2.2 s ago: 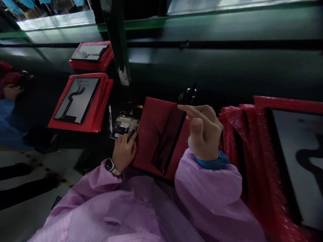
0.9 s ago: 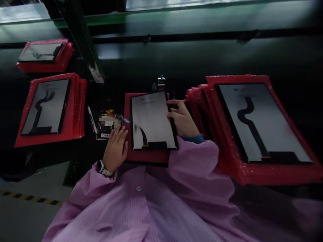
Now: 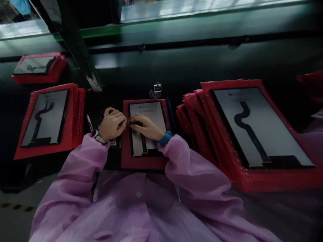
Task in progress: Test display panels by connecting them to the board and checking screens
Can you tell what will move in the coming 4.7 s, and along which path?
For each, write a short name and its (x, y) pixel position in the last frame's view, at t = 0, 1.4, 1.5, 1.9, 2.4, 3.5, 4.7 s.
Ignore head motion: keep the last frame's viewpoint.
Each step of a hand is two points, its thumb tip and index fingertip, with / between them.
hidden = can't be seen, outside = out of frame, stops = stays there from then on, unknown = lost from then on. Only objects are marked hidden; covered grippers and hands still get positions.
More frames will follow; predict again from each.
display panel with black ribbon cable: (148, 129) (148, 129) (148, 129) (148, 129) (148, 129) (152, 134) (48, 122)
red bubble-wrap sleeve: (146, 134) (146, 134) (146, 134) (146, 134) (146, 134) (149, 146) (51, 130)
orange test board flex cable: (125, 121) (112, 98) stops
left hand: (126, 121)/(126, 124) (118, 115)/(108, 101) (126, 120)/(125, 106) (136, 130)/(139, 130) (140, 133)/(140, 129) (145, 152)/(134, 130) (23, 136)/(19, 132)
right hand: (131, 126)/(130, 128) (161, 102)/(158, 99) (160, 102)/(158, 97) (159, 95)/(159, 96) (155, 94)/(158, 98) (163, 90)/(168, 99) (148, 108)/(149, 111)

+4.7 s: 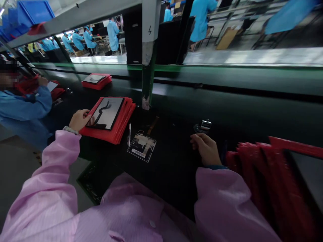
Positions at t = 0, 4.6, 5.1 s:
display panel with black ribbon cable: (309, 180) (191, 168) (187, 165)
red bubble-wrap sleeve: (303, 182) (192, 169) (188, 168)
left hand: (92, 116)/(91, 113) (168, 180)/(169, 174) (162, 141)/(161, 136)

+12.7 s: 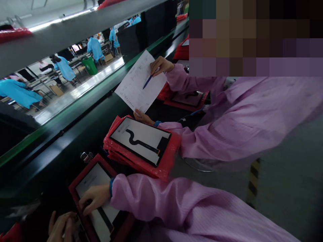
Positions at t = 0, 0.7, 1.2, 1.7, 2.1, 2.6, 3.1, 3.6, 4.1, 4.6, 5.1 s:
orange test board flex cable: hidden hidden hidden hidden (80, 215) (81, 216) (88, 220) (94, 215) (93, 215) (94, 214) (96, 212)
right hand: (80, 219)/(82, 215) (77, 225)/(77, 212) (77, 222)/(79, 213) (79, 217)/(79, 211) (79, 217)/(83, 208) (82, 218)/(82, 214) (88, 220)/(89, 219) (92, 217)/(95, 220) (92, 219)/(95, 221) stops

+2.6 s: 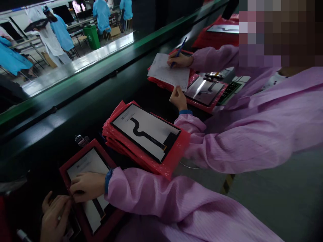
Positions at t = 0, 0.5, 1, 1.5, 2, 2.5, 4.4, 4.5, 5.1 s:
blue marker pen: hidden hidden (103, 155) (103, 155) (103, 155) (103, 155) hidden (161, 186) (129, 198)
blue pen cap: hidden hidden hidden hidden hidden hidden outside outside (106, 237)
orange test board flex cable: (70, 196) (75, 203) (78, 203) (78, 202) (78, 201) (81, 199) (66, 212) stops
left hand: (69, 204)/(74, 202) (71, 205)/(76, 207) (76, 205)/(81, 208) (77, 204)/(82, 208) (79, 204)/(83, 208) (82, 203)/(85, 204) outside outside outside/(111, 233)
right hand: (72, 200)/(72, 196) (78, 202)/(79, 201) (82, 201)/(86, 204) (83, 202)/(86, 204) stops

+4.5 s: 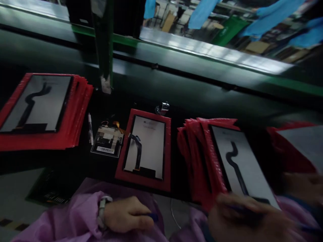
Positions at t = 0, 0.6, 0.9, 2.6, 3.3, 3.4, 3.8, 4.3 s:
blue marker pen: (257, 215) (170, 173) (166, 172) outside (180, 207) (177, 208) (174, 219) (179, 140)
blue pen cap: (152, 217) (138, 172) (139, 173) (131, 167) (149, 203) (149, 204) (150, 210) hidden
left hand: (159, 227)/(142, 227) (140, 176)/(140, 173) (141, 175)/(140, 174) (133, 169)/(137, 165) (151, 212)/(158, 206) (152, 213)/(157, 204) (148, 221)/(163, 198) (119, 156)/(122, 149)
right hand: (233, 192)/(203, 177) (152, 157)/(155, 169) (146, 157)/(154, 169) outside (180, 197)/(169, 210) (171, 196)/(162, 205) (156, 200)/(141, 183) (177, 140)/(183, 141)

